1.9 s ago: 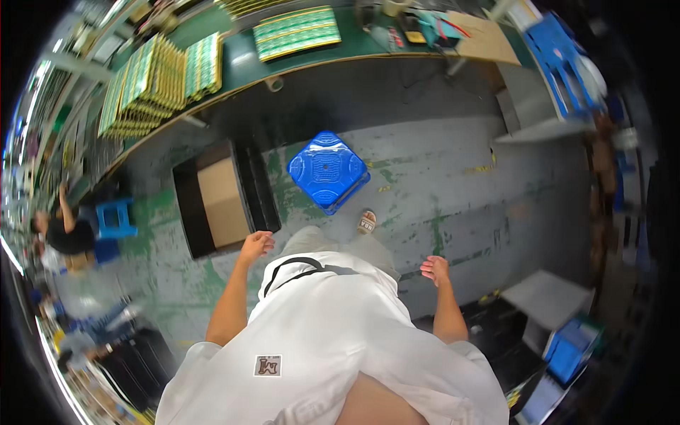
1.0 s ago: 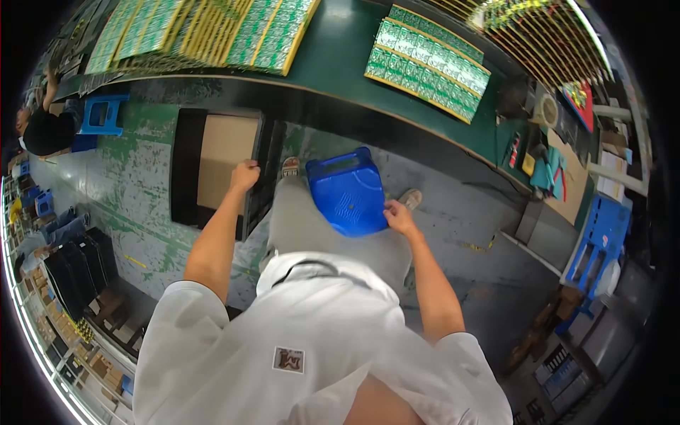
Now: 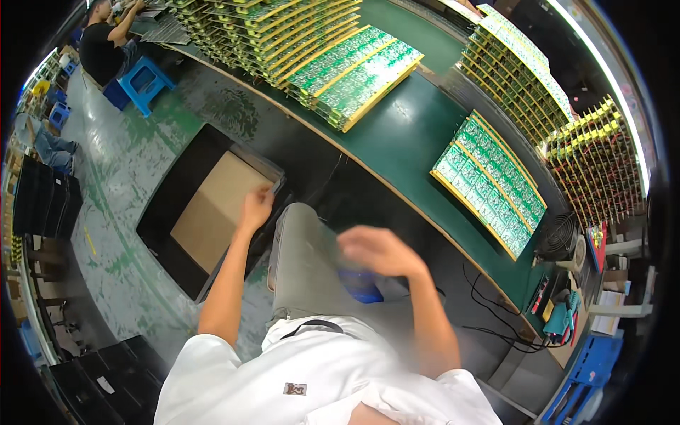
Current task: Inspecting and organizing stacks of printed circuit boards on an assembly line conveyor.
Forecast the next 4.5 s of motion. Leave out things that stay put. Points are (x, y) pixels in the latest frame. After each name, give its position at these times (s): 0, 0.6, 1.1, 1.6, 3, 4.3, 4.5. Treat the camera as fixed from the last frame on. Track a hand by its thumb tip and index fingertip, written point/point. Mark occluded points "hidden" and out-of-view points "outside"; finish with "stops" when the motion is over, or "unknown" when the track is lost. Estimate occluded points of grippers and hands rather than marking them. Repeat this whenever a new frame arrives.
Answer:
short stack of green circuit boards: (356, 74) (360, 71) (354, 131) (248, 215) (197, 258) (188, 258) (188, 258)
left hand: (271, 196)/(272, 189) (306, 80)/(299, 98) (305, 174)/(305, 182) (237, 221)/(244, 212) (203, 254)/(184, 260) (185, 285)/(175, 285) (183, 285)/(172, 285)
right hand: (351, 251)/(345, 244) (381, 78)/(379, 94) (396, 127)/(398, 132) (280, 202)/(289, 189) (293, 180)/(298, 173) (284, 185)/(296, 172) (284, 187)/(296, 174)

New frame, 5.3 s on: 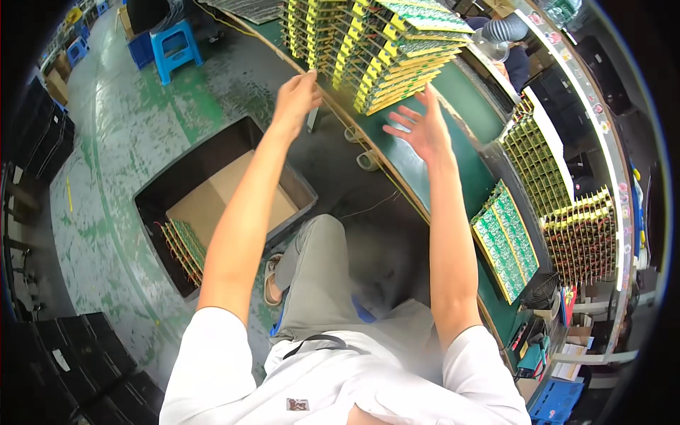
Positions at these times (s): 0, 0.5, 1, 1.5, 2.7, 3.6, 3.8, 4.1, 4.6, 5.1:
tall stack of green circuit boards: (404, 55) (385, 54) (412, 80) (424, 123) (240, 193) (238, 210) (242, 208) (245, 207) (250, 205) (255, 202)
left hand: (312, 72)/(320, 80) (322, 62)/(323, 68) (333, 112)/(342, 121) (382, 72)/(381, 96) (196, 205)/(211, 211) (214, 219)/(218, 232) (219, 215)/(218, 230) (219, 215)/(216, 229) (233, 217)/(222, 223) (241, 213)/(223, 217)
right hand: (425, 85)/(407, 93) (411, 73)/(395, 85) (437, 111)/(423, 112) (464, 146)/(447, 140) (238, 173)/(233, 181) (226, 228)/(226, 199) (231, 223)/(235, 192) (244, 214)/(249, 184) (254, 206)/(261, 178) (264, 198)/(273, 175)

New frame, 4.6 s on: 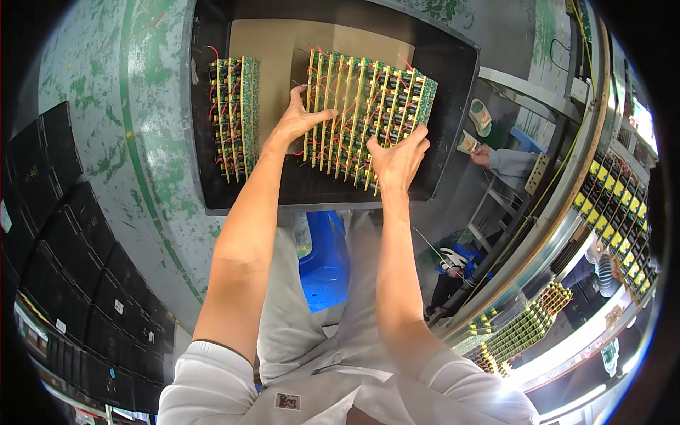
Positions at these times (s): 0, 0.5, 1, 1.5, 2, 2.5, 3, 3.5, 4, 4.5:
short stack of green circuit boards: (236, 118) (236, 118) (236, 118) (236, 118) (235, 137) (236, 135) (228, 120) stops
tall stack of green circuit boards: (364, 119) (366, 120) (324, 119) (303, 117) (301, 119) (299, 118) (295, 112) stops
medium stack of green circuit boards: (629, 207) (629, 207) (629, 207) (629, 207) (629, 207) (629, 207) (629, 207) (629, 207) (629, 233) (629, 252)
left hand: (334, 114)/(304, 90) (349, 121)/(315, 91) (314, 124)/(270, 98) (298, 122)/(259, 103) (275, 55)/(257, 61) (276, 56)/(259, 58) (424, 49)/(416, 40) unknown
right hand: (376, 141)/(416, 128) (393, 142)/(424, 130) (362, 134)/(383, 121) (346, 130)/(366, 118) (364, 126)/(370, 118) (354, 128)/(355, 117) (460, 210)/(446, 182) (621, 289)/(612, 250) (630, 275)/(619, 245) (627, 294)/(624, 270)

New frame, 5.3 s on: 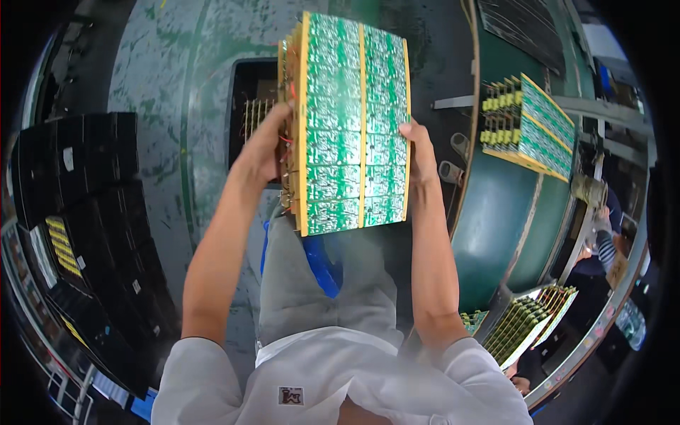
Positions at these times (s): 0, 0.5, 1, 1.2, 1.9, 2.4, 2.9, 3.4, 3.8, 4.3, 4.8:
medium stack of green circuit boards: (348, 125) (332, 134) (371, 137) (372, 144) (362, 144) (360, 138) (359, 146) stops
thin stack of green circuit boards: (540, 125) (540, 125) (540, 125) (540, 125) (540, 125) (540, 125) (540, 125) (532, 136) (536, 143) (540, 152) (367, 98)
left hand: (289, 103)/(305, 121) (308, 132)/(307, 127) (369, 140)/(346, 123) (371, 146)/(349, 130) (365, 144)/(342, 133) (368, 149)/(349, 140) (553, 82)/(527, 81) (555, 121)/(531, 112) (557, 133)/(535, 114) (578, 142)/(556, 111) (352, 106)/(355, 60)
right hand: (399, 131)/(380, 107) (338, 163)/(350, 123) (377, 160)/(385, 140) (378, 164)/(385, 147) (369, 160)/(375, 146) (367, 157)/(374, 148) (548, 192)/(534, 182) (545, 167)/(534, 162) (542, 175)/(535, 168) (553, 189)/(558, 180) (377, 128)/(381, 106)

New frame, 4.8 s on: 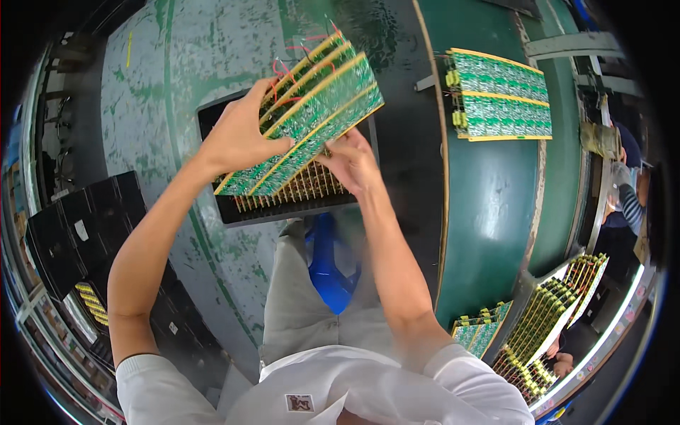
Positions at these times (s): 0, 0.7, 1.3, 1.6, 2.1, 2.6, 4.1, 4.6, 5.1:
black plastic crate: (287, 165) (287, 165) (287, 165) (287, 165) (287, 165) (287, 165) (287, 165) (287, 165) (292, 149)
thin stack of green circuit boards: (303, 119) (287, 104) (286, 108) (286, 108) (298, 101) (298, 101) hidden hidden hidden
black plastic-wrapped divider sheet: outside outside outside outside outside outside (290, 148) (286, 153) (289, 165)
left hand: (282, 139)/(275, 85) (269, 116)/(280, 92) (270, 121)/(279, 99) (271, 121)/(279, 99) (280, 96)/(275, 93) outside (207, 217)/(207, 214) (211, 219)/(211, 214) (228, 206)/(224, 201)
right hand: (328, 146)/(327, 119) (333, 264)/(328, 255) unknown

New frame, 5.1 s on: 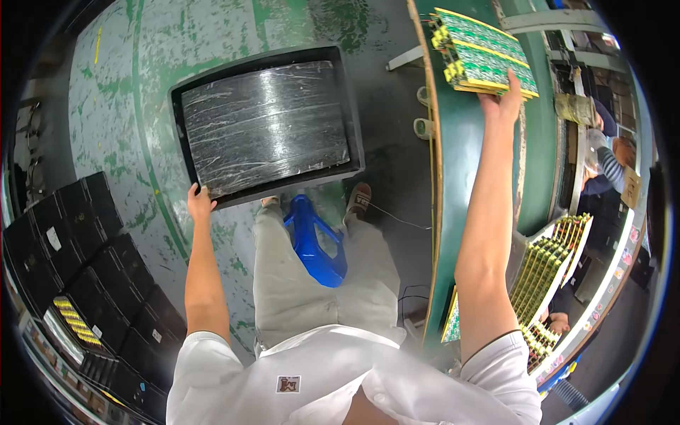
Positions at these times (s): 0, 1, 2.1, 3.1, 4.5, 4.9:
green circuit board panels with yellow edges: (483, 55) (212, 147) (241, 125) (273, 153) stops
left hand: (202, 191)/(199, 186) (239, 222)/(240, 219) (240, 219)/(240, 216) (304, 205)/(304, 201) (406, 165)/(404, 150) (386, 156)/(368, 149)
right hand: (507, 71)/(499, 69) (220, 128)/(230, 120) (264, 112)/(267, 107) (326, 247)/(324, 244) (438, 341)/(433, 343) (440, 340)/(435, 341)

